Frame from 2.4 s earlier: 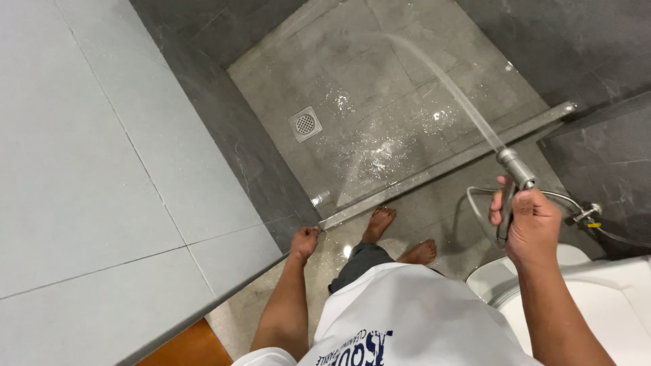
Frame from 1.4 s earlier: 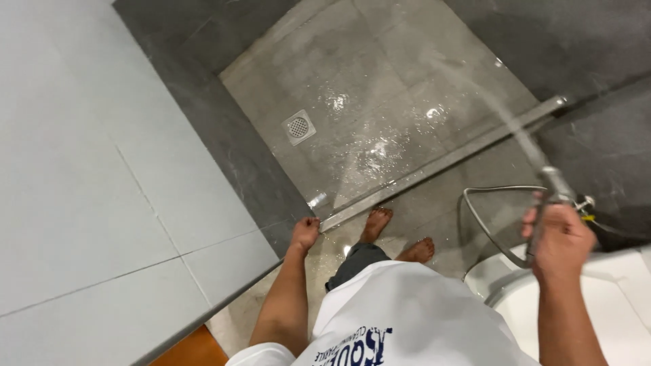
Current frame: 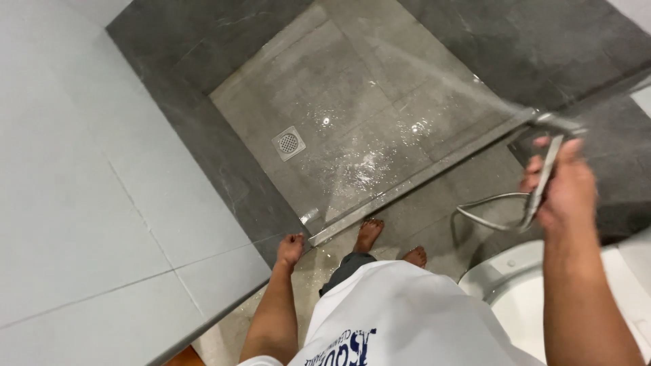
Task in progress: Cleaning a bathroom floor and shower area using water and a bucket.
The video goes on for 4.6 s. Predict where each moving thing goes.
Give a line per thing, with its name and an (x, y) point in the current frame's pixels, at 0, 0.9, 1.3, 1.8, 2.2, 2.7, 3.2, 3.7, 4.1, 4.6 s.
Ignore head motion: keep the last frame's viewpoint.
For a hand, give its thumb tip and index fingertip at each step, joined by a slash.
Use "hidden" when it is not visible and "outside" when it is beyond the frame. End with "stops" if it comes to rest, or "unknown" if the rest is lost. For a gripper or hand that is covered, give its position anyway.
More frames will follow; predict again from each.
chrome handheld bidet sprayer with hose: (550, 161) (443, 241) (410, 248) (384, 283) (361, 302) (360, 297) (364, 303) (330, 310) (305, 327) (301, 340)
left hand: (302, 233)/(303, 239) (315, 325)/(317, 331) (304, 354)/(307, 361) outside outside outside (242, 356)/(245, 356) outside outside outside
right hand: (579, 140)/(542, 146) (438, 227)/(432, 240) (408, 234)/(401, 245) (376, 272)/(372, 278) (354, 301)/(354, 296) (354, 297)/(353, 296) (359, 299)/(359, 305) (328, 311)/(330, 314) (299, 328)/(301, 326) (289, 340)/(297, 343)

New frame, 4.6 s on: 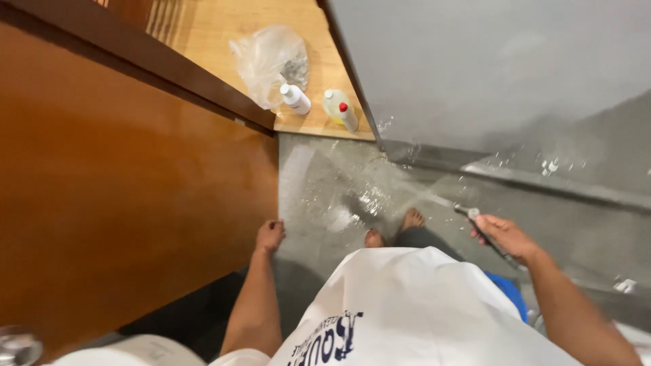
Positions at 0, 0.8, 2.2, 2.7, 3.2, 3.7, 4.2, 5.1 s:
chrome handheld bidet sprayer with hose: (483, 228) (440, 203) (440, 218) (438, 223) (445, 233) (454, 245) (572, 260) (628, 358)
left hand: (280, 219)/(281, 224) (292, 217)/(294, 222) (302, 252)/(304, 255) (303, 250)/(307, 256) (302, 277)/(302, 282) (308, 285)/(307, 289) (340, 251)/(335, 253) (565, 217)/(543, 222)
right hand: (476, 218)/(467, 226) (436, 201)/(433, 210) (432, 207)/(426, 217) (431, 217)/(430, 228) (439, 222)/(433, 236) (451, 233)/(445, 241) (568, 251)/(558, 256) (635, 353)/(612, 350)

